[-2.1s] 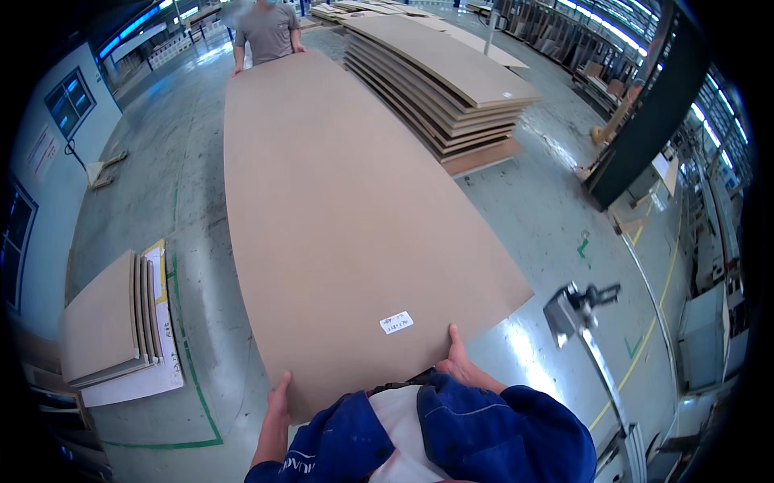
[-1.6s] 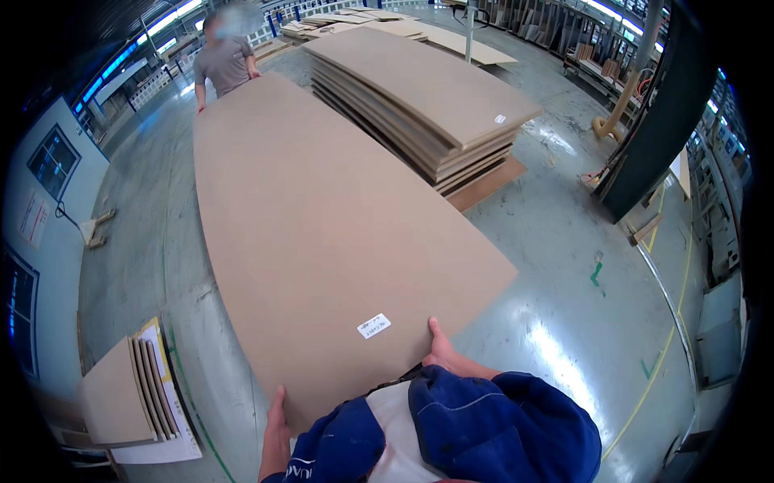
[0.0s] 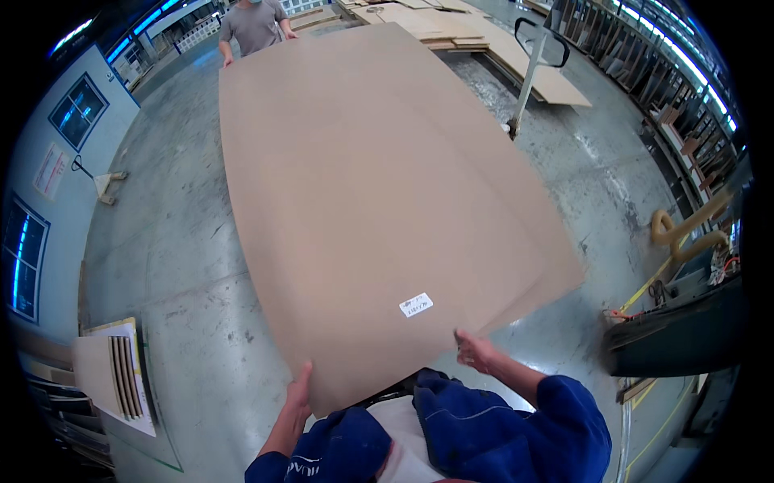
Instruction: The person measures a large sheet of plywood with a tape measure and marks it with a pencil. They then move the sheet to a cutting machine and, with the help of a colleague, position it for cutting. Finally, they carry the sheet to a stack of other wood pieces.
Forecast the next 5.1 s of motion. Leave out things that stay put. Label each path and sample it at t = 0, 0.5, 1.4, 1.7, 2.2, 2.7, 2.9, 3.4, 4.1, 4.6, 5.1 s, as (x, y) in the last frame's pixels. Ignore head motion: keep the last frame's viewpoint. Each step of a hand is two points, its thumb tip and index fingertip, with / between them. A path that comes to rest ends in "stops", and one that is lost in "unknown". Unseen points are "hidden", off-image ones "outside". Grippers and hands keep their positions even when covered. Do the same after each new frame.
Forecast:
large brown plywood sheet with white label: (347, 187) (342, 173) (421, 158) (434, 155) (429, 150) (437, 148) (438, 145) (449, 147) (456, 152) (463, 176) (461, 177)
left hand: (309, 364)/(316, 368) (325, 342)/(330, 347) (352, 343)/(349, 348) (360, 343)/(354, 349) (383, 334)/(373, 334) (380, 349)/(367, 349) (378, 355)/(366, 356) (370, 338)/(358, 348) stops
right hand: (462, 329)/(458, 339) (508, 301)/(518, 299) (552, 245)/(563, 249) (554, 240)/(564, 235) (569, 245)/(574, 252) (567, 260)/(574, 266) (567, 260)/(575, 266) (567, 263)/(571, 265) (570, 259)/(569, 264) stops

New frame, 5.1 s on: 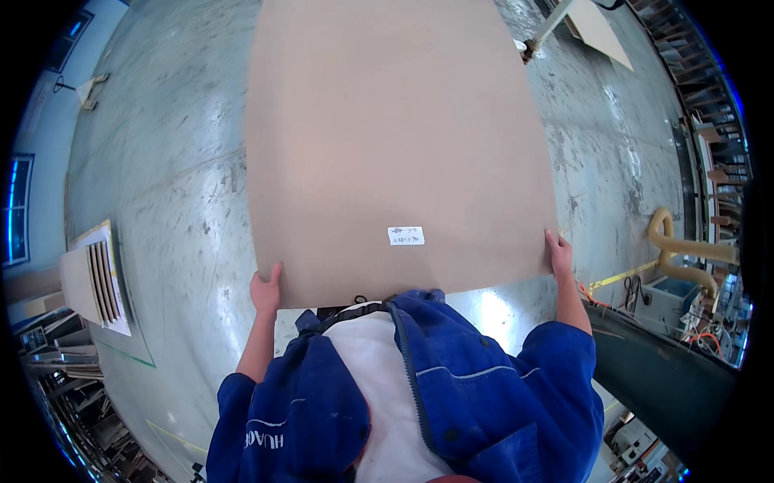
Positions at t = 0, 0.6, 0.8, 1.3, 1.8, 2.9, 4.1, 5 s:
large brown plywood sheet with white label: (389, 94) (391, 120) (393, 121) (393, 120) (381, 90) (35, 296) stops
left hand: (279, 265)/(269, 272) (273, 288)/(274, 295) (272, 289)/(273, 293) (272, 287)/(274, 289) (275, 287)/(275, 291) (302, 418)/(307, 416) (214, 405)/(218, 405) (164, 398)/(168, 400)
right hand: (548, 232)/(546, 233) (548, 241)/(547, 244) (547, 248)/(546, 253) (549, 247)/(547, 246) (548, 249)/(548, 251) (260, 298)/(248, 281) (157, 312)/(161, 310) (110, 323)/(113, 320)

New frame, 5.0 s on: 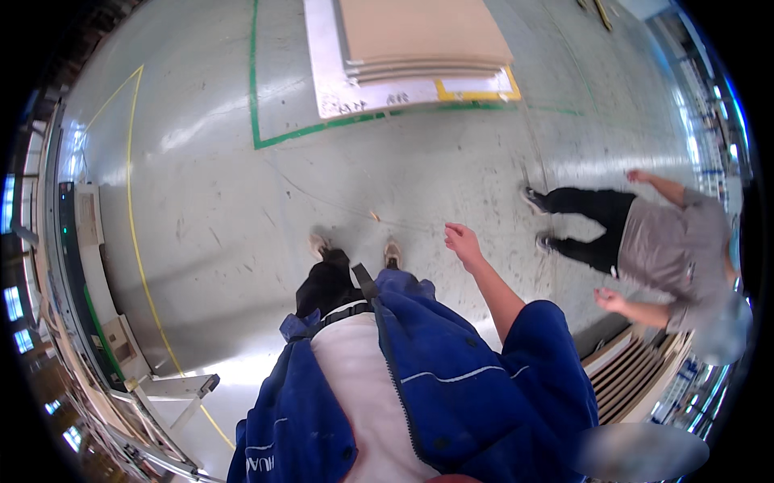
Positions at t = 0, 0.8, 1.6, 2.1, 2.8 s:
left hand: (293, 344)/(292, 345) (163, 148)/(168, 153) (176, 62)/(177, 66) (182, 5)/(181, 7) outside
right hand: (446, 231)/(444, 227) (331, 133)/(331, 130) outside outside outside

